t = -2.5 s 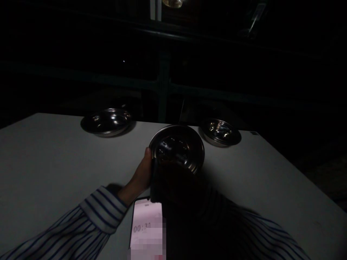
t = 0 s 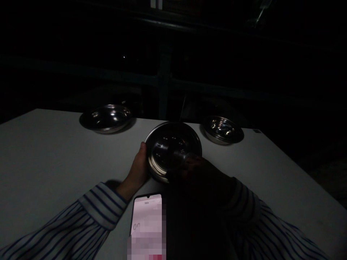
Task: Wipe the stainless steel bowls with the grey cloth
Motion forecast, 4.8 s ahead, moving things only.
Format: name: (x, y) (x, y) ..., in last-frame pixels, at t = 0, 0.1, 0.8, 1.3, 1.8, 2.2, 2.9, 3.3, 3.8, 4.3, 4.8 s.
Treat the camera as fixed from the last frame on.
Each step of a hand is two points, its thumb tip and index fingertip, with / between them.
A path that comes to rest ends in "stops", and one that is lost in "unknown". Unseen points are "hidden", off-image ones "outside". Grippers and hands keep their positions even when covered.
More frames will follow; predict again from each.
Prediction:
grey cloth: (171, 177) (172, 176) (177, 172) (156, 177) (180, 173) (174, 175) (176, 169) (159, 179) (159, 179) (160, 180) (175, 171)
left hand: (143, 143)/(160, 144) (143, 142)/(159, 144) (143, 143)/(159, 146) (149, 143)/(165, 147) (146, 142)/(162, 146) (144, 138)/(162, 141) (145, 139)/(160, 145) (145, 140)/(160, 146) (147, 141)/(162, 147) stops

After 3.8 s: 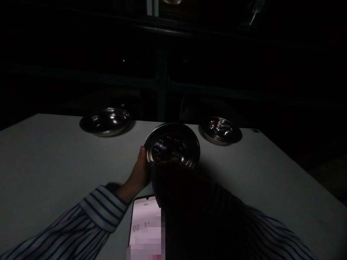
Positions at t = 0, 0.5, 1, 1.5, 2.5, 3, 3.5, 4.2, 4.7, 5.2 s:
grey cloth: (159, 181) (159, 182) (174, 172) (177, 173) (159, 185) (174, 173) (181, 172) (175, 175) stops
right hand: (167, 179)/(159, 174) (163, 183)/(157, 174) (175, 186)/(171, 178) (176, 185)/(174, 178) (163, 191)/(158, 178) (174, 188)/(169, 179) (180, 185)/(175, 179) (175, 190)/(170, 178) (176, 186)/(171, 178) (176, 186)/(167, 175)

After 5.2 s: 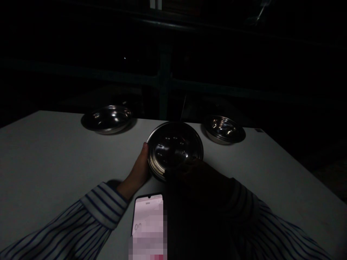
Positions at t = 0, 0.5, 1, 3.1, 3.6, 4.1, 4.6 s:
grey cloth: (175, 174) (175, 174) (177, 173) (160, 183) (177, 174) (160, 181) (160, 181)
right hand: (177, 184)/(169, 173) (177, 185)/(168, 172) (179, 186)/(176, 176) (165, 184)/(160, 177) (177, 185)/(172, 175) (167, 181)/(158, 174) (166, 180)/(159, 171)

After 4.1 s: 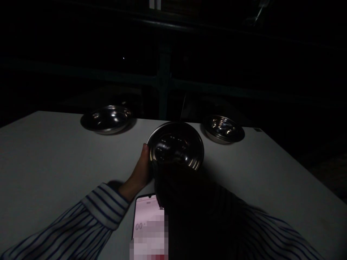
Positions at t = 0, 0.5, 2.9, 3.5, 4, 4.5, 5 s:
grey cloth: (161, 181) (161, 181) (176, 172) (171, 178) stops
right hand: (167, 181)/(159, 174) (167, 180)/(159, 171) (173, 185)/(169, 176) (171, 187)/(161, 173) (175, 189)/(164, 177) (166, 190)/(158, 176) (169, 188)/(163, 176)

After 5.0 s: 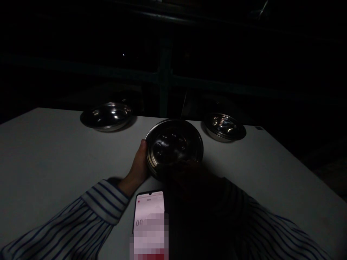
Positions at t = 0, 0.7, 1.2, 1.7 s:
grey cloth: (169, 175) (181, 166) stops
right hand: (169, 185)/(163, 173) (180, 180)/(177, 174) (178, 183)/(173, 174) (180, 184)/(175, 175)

